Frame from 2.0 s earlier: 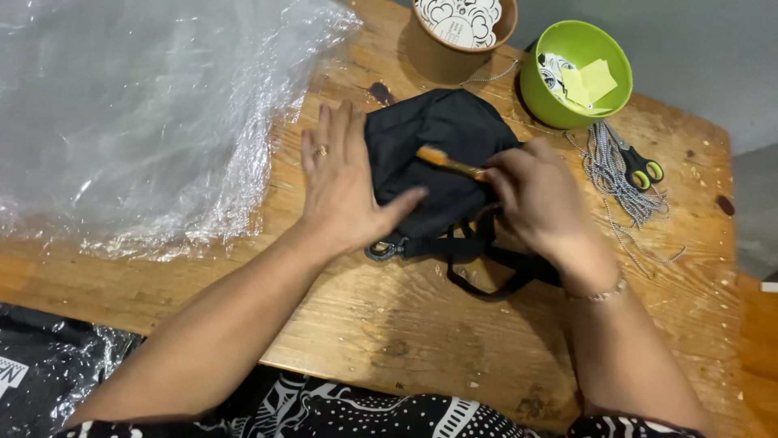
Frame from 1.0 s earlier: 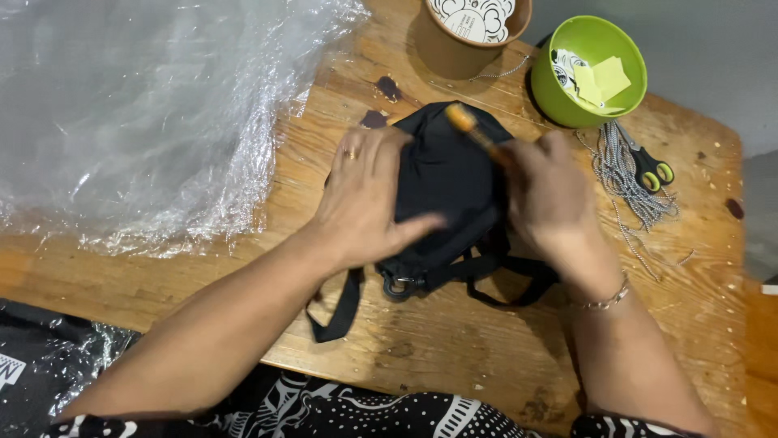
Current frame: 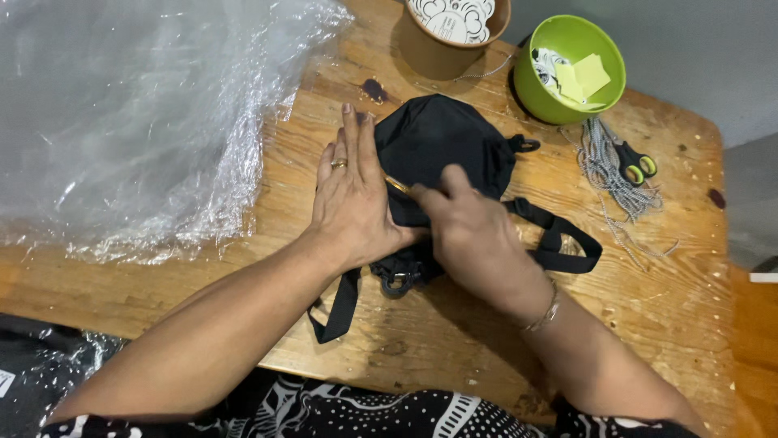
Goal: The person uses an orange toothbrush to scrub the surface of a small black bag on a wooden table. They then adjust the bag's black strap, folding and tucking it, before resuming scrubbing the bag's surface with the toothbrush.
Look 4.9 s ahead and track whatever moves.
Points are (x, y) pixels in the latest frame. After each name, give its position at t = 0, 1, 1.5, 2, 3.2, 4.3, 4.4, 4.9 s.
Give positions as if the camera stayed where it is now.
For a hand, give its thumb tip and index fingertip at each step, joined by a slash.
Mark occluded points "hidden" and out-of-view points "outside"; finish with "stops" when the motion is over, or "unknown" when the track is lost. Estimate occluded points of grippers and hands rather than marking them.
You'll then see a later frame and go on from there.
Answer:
small black shoulder bag with strap: (432, 170) (417, 179) (416, 171) (418, 171) (418, 172) (420, 123) (430, 124) (401, 168)
orange toothbrush: (407, 191) (490, 137) (494, 142) (473, 166) (480, 147) (615, 116) (620, 104) (542, 125)
left hand: (424, 236)/(367, 117) (416, 192)/(380, 144) (386, 183)/(377, 136) (388, 183)/(379, 140) (394, 181)/(379, 142) (268, 88)/(391, 76) (287, 104)/(370, 78) (376, 157)/(386, 131)
right hand: (424, 224)/(415, 197) (508, 152)/(511, 141) (515, 158)/(512, 144) (492, 177)/(492, 167) (482, 213)/(484, 151) (535, 152)/(533, 163) (549, 137)/(548, 175) (503, 154)/(509, 177)

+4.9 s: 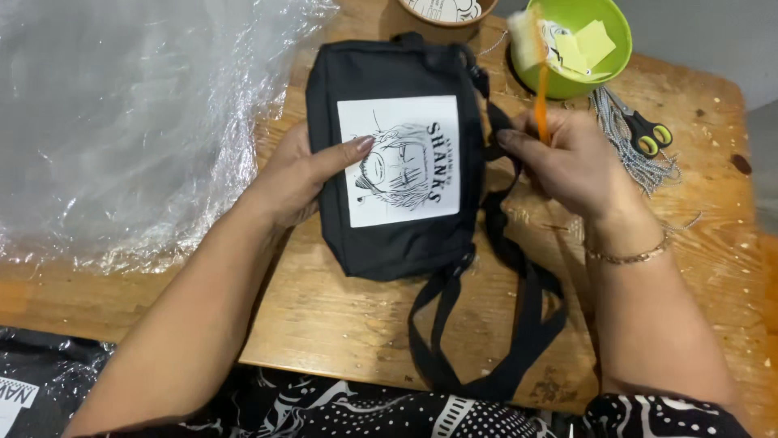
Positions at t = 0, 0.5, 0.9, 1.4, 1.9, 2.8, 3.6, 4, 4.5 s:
small black shoulder bag with strap: (396, 158) (403, 178) stops
orange toothbrush: (541, 100) (501, 118) (508, 134) (502, 125) (462, 147) (473, 193) (445, 213) (417, 223) (422, 169)
left hand: (368, 149)/(378, 121) (376, 142)/(326, 89) (396, 185)/(398, 142) (396, 189)/(398, 144) (396, 186)/(399, 145) (392, 173)/(390, 135) (384, 151)/(377, 115) (363, 138)/(373, 112) (386, 151)/(362, 99)
right hand: (502, 135)/(510, 158) (521, 129)/(544, 156) (528, 135)/(536, 145) (522, 132)/(525, 136) (486, 162)/(484, 159) (496, 181)/(493, 193) (464, 202)/(474, 200) (437, 214)/(446, 211) (433, 168)/(443, 166)

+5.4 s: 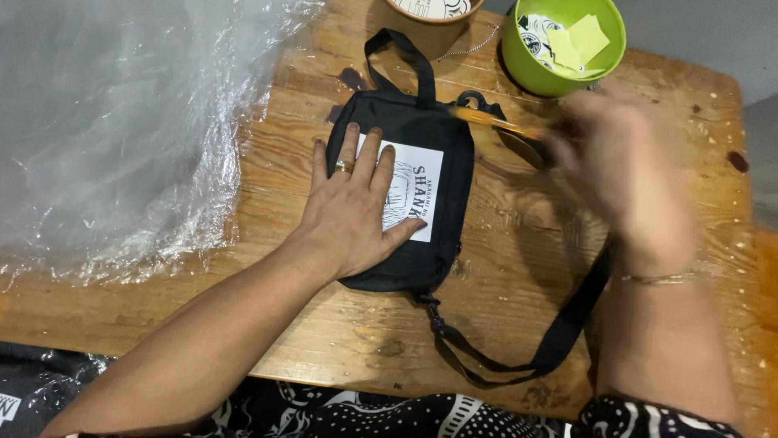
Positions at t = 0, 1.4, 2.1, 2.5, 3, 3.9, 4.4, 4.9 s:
orange toothbrush: (511, 127) (499, 110) (448, 143) (446, 144) (445, 147) (460, 173) (446, 159) (453, 114)
right hand: (544, 137)/(556, 134) (536, 114)/(526, 118) (472, 149)/(478, 145) (464, 150)/(472, 151) (468, 153)/(476, 153) (484, 177)/(480, 177) (460, 166)/(481, 167) (477, 123)/(483, 124)

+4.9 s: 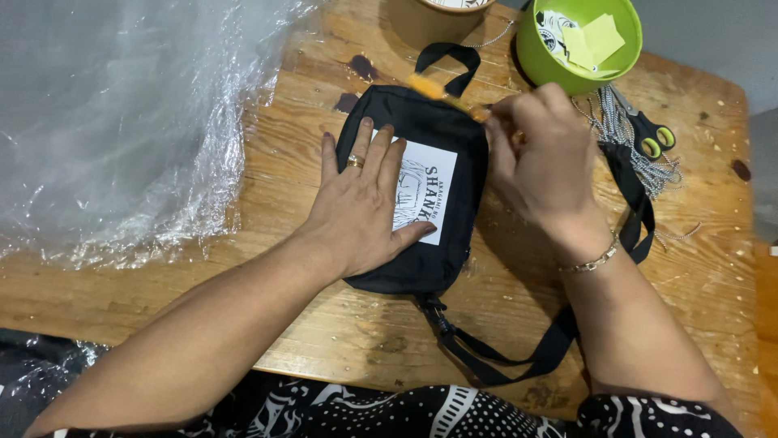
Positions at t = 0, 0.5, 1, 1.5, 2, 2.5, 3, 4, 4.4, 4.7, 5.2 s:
small black shoulder bag with strap: (411, 190) (416, 196) (417, 193) (415, 193) (416, 188) (413, 186) (415, 185) (360, 180) (337, 165) (331, 165) (338, 158)
orange toothbrush: (466, 107) (466, 117) (517, 107) (486, 142) (460, 214) (426, 235) (426, 186) (547, 112) (518, 100) (535, 114) (547, 122)
left hand: (434, 224)/(400, 140) (439, 231)/(406, 149) (439, 229)/(405, 149) (441, 230)/(401, 138) (420, 187)/(377, 103) (374, 170)/(366, 97) (387, 174)/(366, 96) (476, 238)/(422, 189) (399, 228)/(401, 205) (402, 215)/(387, 194) (389, 188)/(397, 176)
right hand: (490, 117)/(495, 119) (486, 124)/(498, 129) (555, 120)/(543, 113) (535, 146)/(527, 160) (509, 196)/(493, 206) (463, 224)/(446, 220) (444, 185)/(437, 180) (584, 121)/(575, 128) (562, 113)/(541, 94) (580, 139)/(559, 111) (510, 189)/(525, 164)

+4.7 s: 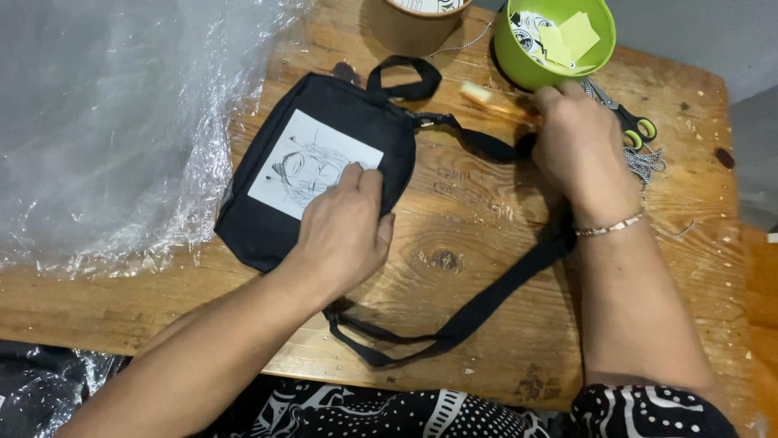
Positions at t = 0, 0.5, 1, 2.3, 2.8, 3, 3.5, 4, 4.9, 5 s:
small black shoulder bag with strap: (316, 170) (321, 163) (310, 153) (315, 163) (321, 169) (327, 173) (328, 169) (325, 164) (335, 164) (334, 164)
orange toothbrush: (513, 112) (524, 119) (559, 153) stops
left hand: (387, 216)/(373, 196) (372, 190)/(380, 178) (364, 184)/(366, 169) (437, 217)/(422, 198) (570, 246)/(563, 221) (592, 238)/(605, 211) (486, 256)/(495, 238) (452, 265)/(438, 264) (366, 231)/(376, 226) (368, 240)/(379, 241)
right hand: (560, 134)/(538, 108) (493, 186)/(507, 162) (528, 152)/(506, 129) (520, 110)/(530, 70) (525, 86)/(526, 113) (673, 111)/(618, 72) (710, 182)/(734, 152) (744, 37)/(740, 18) (668, 134)/(709, 79) (666, 129)/(705, 78)

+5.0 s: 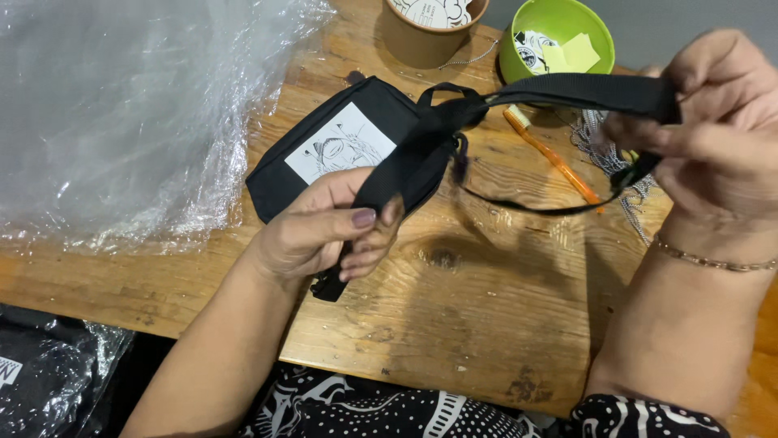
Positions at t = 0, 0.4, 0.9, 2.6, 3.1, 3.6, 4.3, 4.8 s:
small black shoulder bag with strap: (345, 156) (351, 161) (351, 157) (360, 172) (358, 162) (354, 162) (358, 158) (346, 152)
left hand: (372, 224)/(383, 227) (315, 262)/(317, 299) (261, 233)/(290, 228) (459, 300)/(476, 249) (415, 265)/(425, 218) (464, 266)/(427, 263) (425, 206)/(415, 221) (438, 215)/(419, 216)
right hand: (655, 137)/(689, 89) (593, 135)/(592, 138) (623, 111)/(595, 145) (708, 85)/(735, 64) unknown

